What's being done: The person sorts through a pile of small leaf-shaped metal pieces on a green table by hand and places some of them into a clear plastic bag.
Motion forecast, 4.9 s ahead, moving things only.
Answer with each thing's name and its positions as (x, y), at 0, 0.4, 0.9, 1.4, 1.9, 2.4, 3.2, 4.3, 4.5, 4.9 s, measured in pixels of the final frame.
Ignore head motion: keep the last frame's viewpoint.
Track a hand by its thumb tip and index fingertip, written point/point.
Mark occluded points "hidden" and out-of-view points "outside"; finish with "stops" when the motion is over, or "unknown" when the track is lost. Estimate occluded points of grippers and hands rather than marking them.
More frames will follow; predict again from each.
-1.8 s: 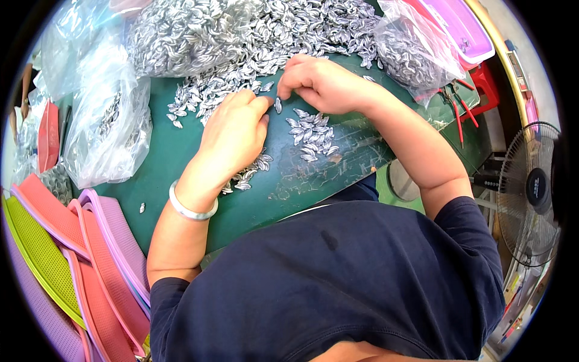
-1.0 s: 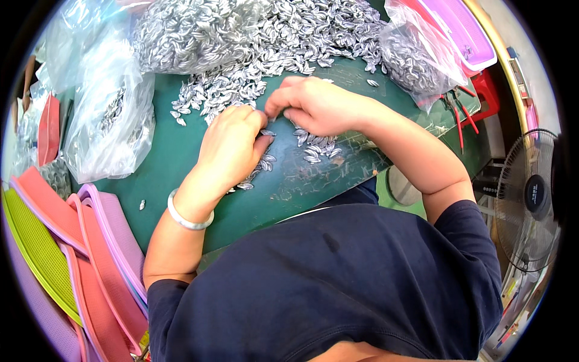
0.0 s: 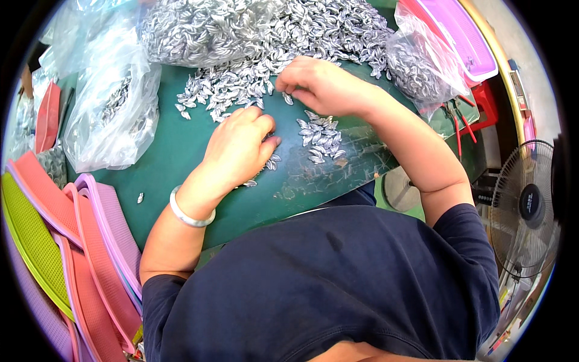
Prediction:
small silver metal leaf: (288, 99) (286, 98) (287, 98) (294, 109) hidden hidden hidden hidden hidden hidden
right hand: (296, 90)/(283, 87) (299, 92)/(288, 87) (296, 93)/(289, 86) (298, 103)/(294, 103) (287, 96)/(279, 95) (280, 97)/(269, 93) (288, 97)/(273, 94) (293, 99)/(283, 91) (287, 103)/(277, 95) (298, 102)/(289, 100)

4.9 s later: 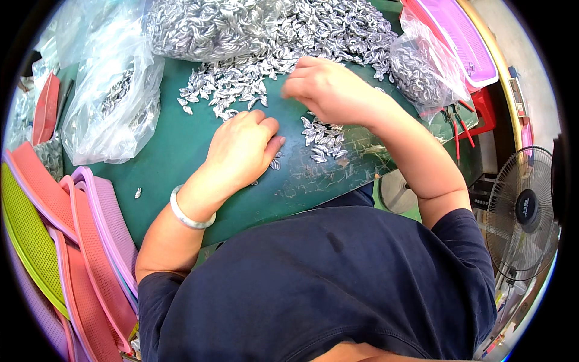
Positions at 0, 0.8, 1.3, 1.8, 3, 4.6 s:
small silver metal leaf: hidden (283, 104) (285, 100) (278, 128) (279, 136) hidden
left hand: (279, 140)/(269, 137) (271, 133)/(267, 127) (271, 136)/(270, 126) (270, 130)/(268, 122) (261, 138)/(261, 132) (233, 121)/(232, 117)
right hand: (302, 101)/(293, 98) (306, 106)/(295, 105) (292, 100)/(286, 94) (284, 120)/(276, 112) (277, 102)/(267, 93) (256, 112)/(243, 110)

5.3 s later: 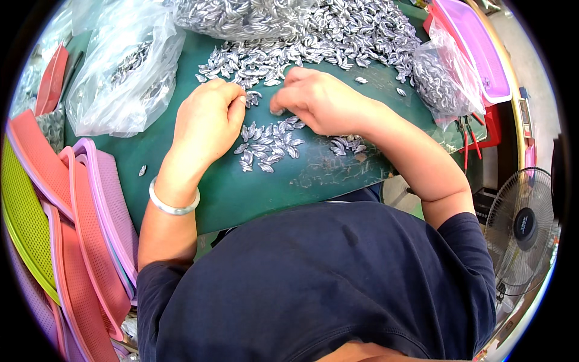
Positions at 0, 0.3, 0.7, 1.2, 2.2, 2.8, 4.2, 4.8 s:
left hand: (240, 99)/(240, 95) (236, 99)/(236, 96) (240, 107)/(241, 101) (241, 107)/(241, 102) (238, 105)/(236, 104) (236, 105)/(234, 103) (243, 110)/(239, 109) (258, 101)/(258, 96)
right hand: (292, 110)/(277, 109) (272, 97)/(261, 92) (272, 84)/(261, 77) (278, 93)/(263, 88) (289, 107)/(273, 100) (273, 111)/(264, 105) (331, 104)/(329, 100) (293, 102)/(287, 96)

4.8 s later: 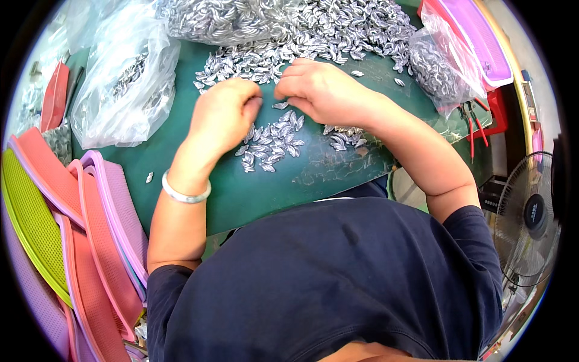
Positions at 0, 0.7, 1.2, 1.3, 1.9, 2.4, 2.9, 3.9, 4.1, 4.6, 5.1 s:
handful of silver metal leaves: (271, 142) (271, 142) (271, 142) (271, 142) (271, 142) (271, 142) (278, 140) (281, 147) (277, 148) (266, 149) (266, 149)
left hand: (256, 102)/(256, 98) (256, 101)/(255, 95) (260, 103)/(260, 95) (257, 102)/(256, 95) (260, 91)/(259, 85) (282, 80)/(286, 74) (282, 122)/(286, 106) (295, 146)/(298, 124) (301, 133)/(303, 111) (331, 92)/(337, 78) (343, 76)/(349, 70)
right hand: (291, 101)/(283, 96) (320, 96)/(320, 93) (293, 90)/(286, 89) (292, 86)/(282, 84) (297, 81)/(285, 75) (339, 81)/(322, 75) (348, 116)/(333, 102) (353, 77)/(347, 67) (353, 73)/(344, 63) (396, 79)/(389, 67) (399, 87)/(396, 70)

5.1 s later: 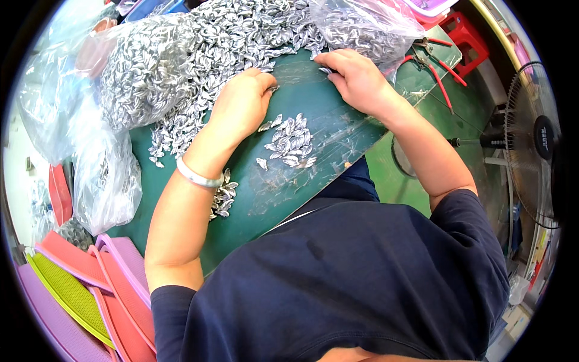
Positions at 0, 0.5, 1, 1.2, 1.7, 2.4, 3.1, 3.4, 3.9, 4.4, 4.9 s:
handful of silver metal leaves: (222, 195) (222, 195) (222, 195) (222, 195) (222, 195) (222, 195) (212, 199) (216, 209) (230, 246) (231, 264) (233, 280)
small silver metal leaf: (274, 89) (256, 103) (210, 139) (208, 146) (197, 158) hidden hidden hidden hidden hidden hidden
small silver metal leaf: (325, 71) (315, 82) (317, 83) (311, 85) (281, 100) (279, 103) stops
left hand: (267, 92)/(272, 83) (245, 107)/(241, 106) (207, 141)/(210, 131) (210, 150)/(214, 135) (198, 156)/(204, 152) (182, 185)/(187, 174) (235, 278)/(244, 261) (226, 236)/(238, 220) (214, 223)/(225, 208) (225, 229)/(232, 222) (217, 254)/(226, 252)
right hand: (330, 73)/(317, 58) (326, 80)/(311, 71) (326, 83)/(314, 69) (317, 86)/(307, 76) (296, 94)/(282, 92) (249, 144)/(234, 143) (213, 214)/(198, 200) (215, 220)/(202, 210) (234, 253)/(217, 246) (246, 271)/(234, 275) (240, 281)/(227, 283)

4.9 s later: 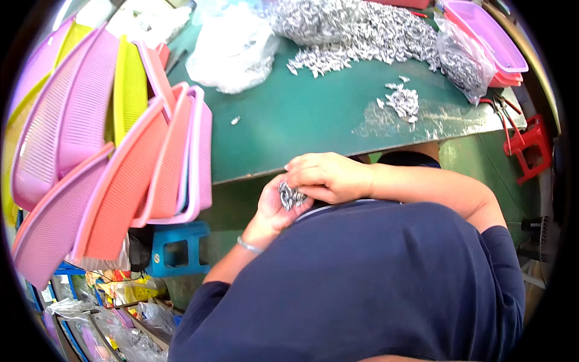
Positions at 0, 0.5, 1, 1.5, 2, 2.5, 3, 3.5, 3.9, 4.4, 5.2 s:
handful of silver metal leaves: (290, 195) (266, 117) hidden hidden hidden hidden hidden hidden hidden hidden hidden
left hand: (287, 170)/(300, 170) (254, 100)/(265, 95) (200, 22)/(209, 18) (235, 119)/(244, 119) (231, 221)/(232, 216) (262, 221)/(259, 215) (274, 222)/(271, 215) (281, 223)/(277, 216) (284, 223)/(280, 216) (293, 225)/(291, 221) (296, 234)/(293, 228)
right hand: (303, 191)/(292, 185) (335, 126)/(327, 117) (335, 132)/(330, 124) (339, 150)/(315, 121) (362, 121)/(320, 105) unknown

